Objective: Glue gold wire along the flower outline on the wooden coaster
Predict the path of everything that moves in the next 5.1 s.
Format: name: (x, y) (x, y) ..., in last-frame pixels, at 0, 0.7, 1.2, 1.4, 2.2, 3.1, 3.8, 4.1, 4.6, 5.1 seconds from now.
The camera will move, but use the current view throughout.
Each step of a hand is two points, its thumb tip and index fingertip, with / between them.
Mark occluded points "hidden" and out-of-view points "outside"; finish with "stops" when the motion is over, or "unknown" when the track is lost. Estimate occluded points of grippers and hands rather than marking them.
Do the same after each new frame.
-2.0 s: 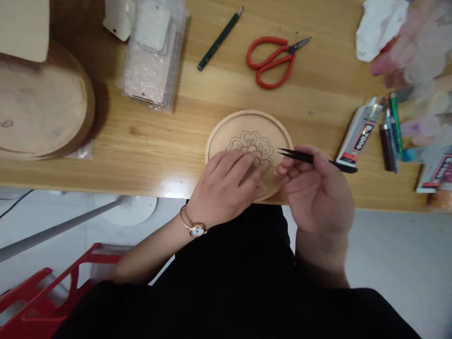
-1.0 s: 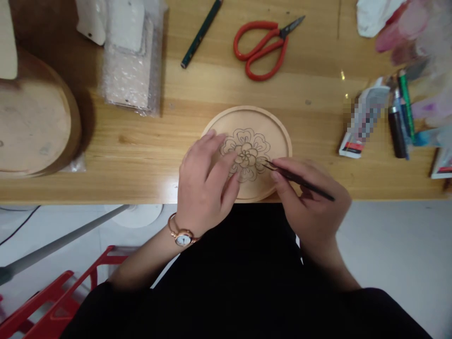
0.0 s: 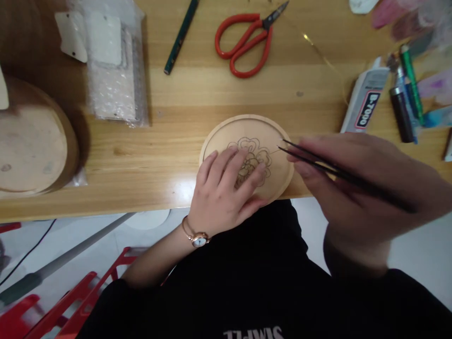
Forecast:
black tweezers: (340, 172) (298, 176) (297, 174) (297, 174) (296, 180) (298, 175) (298, 175) (298, 176) (300, 177) (296, 177)
thin gold wire: (318, 52) (311, 52) (305, 56) (306, 60) (286, 202) (284, 192) (271, 196) stops
left hand: (268, 202)/(263, 168) (270, 204)/(264, 167) (270, 203)/(263, 167) (269, 202)/(262, 167) (268, 198)/(262, 166) (267, 196)/(258, 164) (268, 196)/(258, 165) (267, 196)/(257, 165) stops
right hand: (289, 170)/(293, 142) (279, 172)/(263, 172) (277, 173)/(265, 171) (275, 173)/(264, 169) (273, 174)/(267, 168) (274, 172)/(269, 166) (275, 171)/(266, 168) (276, 171)/(267, 169) (276, 172)/(268, 165) (273, 172)/(266, 164)

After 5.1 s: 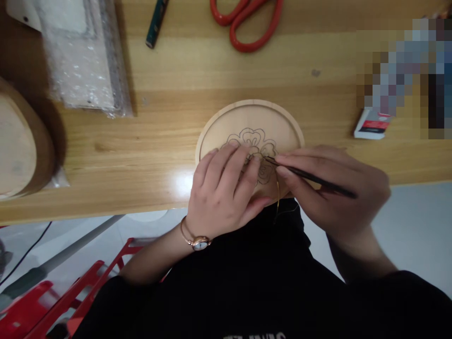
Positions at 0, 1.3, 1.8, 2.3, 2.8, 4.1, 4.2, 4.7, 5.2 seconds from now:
black tweezers: (311, 177) (307, 180) (308, 179) (318, 181) (314, 178) (320, 176) (319, 176) (321, 175) (317, 176)
thin gold wire: (278, 200) (271, 200) (268, 199) (269, 199) (269, 199) (270, 205) stops

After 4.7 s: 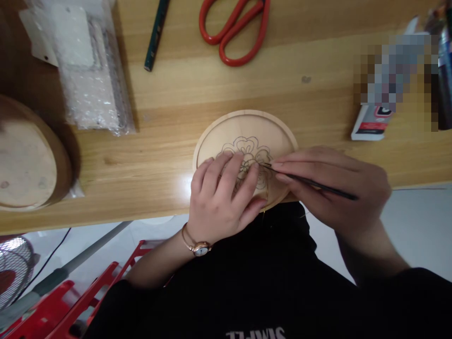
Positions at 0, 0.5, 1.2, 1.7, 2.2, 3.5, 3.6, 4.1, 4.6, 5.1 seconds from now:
black tweezers: (311, 182) (307, 183) (302, 188) (301, 191) (309, 189) (289, 223) (297, 230) (427, 278) hidden (410, 111)
thin gold wire: (264, 211) (265, 211) (277, 201) (273, 200) (275, 198) (272, 211) (282, 213) (336, 221) outside outside
left hand: (267, 199)/(257, 166) (266, 199)/(256, 166) (266, 198)/(256, 167) (265, 198)/(256, 167) (267, 199)/(257, 165) (263, 201)/(262, 168) (263, 201)/(262, 169) (261, 200)/(261, 171) (259, 199)/(260, 169) (253, 206)/(253, 173)
right hand: (281, 175)/(272, 171) (281, 178)/(272, 174) (284, 184)/(267, 178) (282, 185)/(274, 185) (286, 185)/(271, 178) (275, 222)/(272, 221) (281, 227)/(278, 226) (383, 260)/(387, 251) unknown

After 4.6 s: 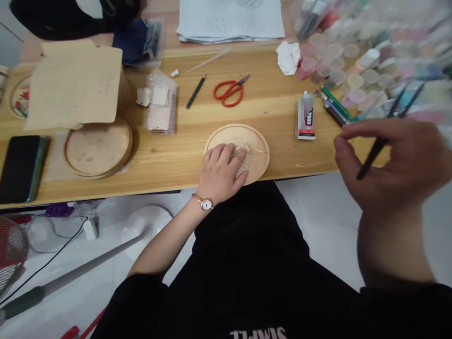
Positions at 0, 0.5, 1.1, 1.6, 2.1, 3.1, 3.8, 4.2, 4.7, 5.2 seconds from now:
black tweezers: (387, 135) (301, 113) (285, 93) (260, 144) (257, 145) (280, 148) (264, 156) (265, 154) (267, 147) (269, 143)
thin gold wire: (326, 141) (274, 80) (269, 91) (251, 149) (277, 96) (272, 94) (267, 86) (270, 91) stops
left hand: (247, 172)/(245, 152) (242, 174)/(241, 154) (242, 173)/(240, 149) (251, 182)/(240, 155) (254, 180)/(243, 156) (250, 176)/(241, 152) stops
right hand: (336, 140)/(344, 132) (293, 120)/(285, 122) (277, 102)/(272, 100) (251, 153)/(246, 149) (252, 151)/(243, 150) (263, 156)/(256, 143) (253, 157)/(246, 151) (254, 157)/(247, 150) (257, 152)/(248, 149) (262, 149)/(250, 147)

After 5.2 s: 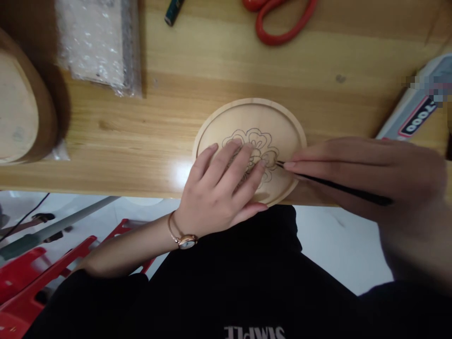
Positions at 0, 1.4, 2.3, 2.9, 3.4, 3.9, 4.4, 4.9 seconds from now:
black tweezers: (335, 185) (304, 202) (301, 201) (302, 199) (303, 199) (302, 199) (306, 199) (302, 199)
thin gold wire: (432, 28) (433, 50) (419, 55) (423, 52) hidden hidden hidden hidden
right hand: (310, 184)/(287, 171) (282, 184)/(278, 176) (281, 182)/(276, 174) (281, 184)/(275, 175) (280, 185)/(276, 176) (282, 184)/(280, 175) (285, 184)/(280, 175) (283, 187)/(274, 177)

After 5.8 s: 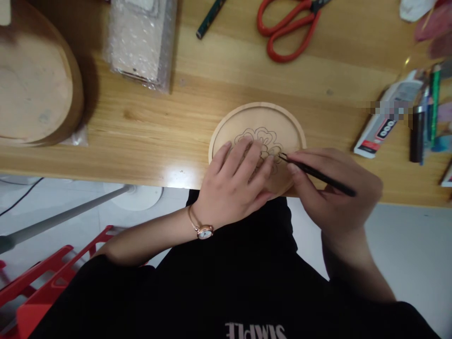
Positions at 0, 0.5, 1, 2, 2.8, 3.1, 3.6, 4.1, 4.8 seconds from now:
black tweezers: (316, 174) (318, 173) (313, 175) (313, 174) (310, 179) (309, 180) (309, 184) (316, 178) (316, 178)
thin gold wire: (410, 58) (410, 61) (416, 46) (289, 31) outside (154, 42) (200, 74) (175, 61) (177, 61)
right hand: (292, 167)/(287, 157) (291, 166)/(287, 159) (290, 169)/(283, 162) (290, 170)/(286, 164) (289, 170)/(284, 164) (289, 171)/(283, 165) (290, 173)/(283, 165) (290, 170)/(288, 161) (291, 170)/(288, 162)

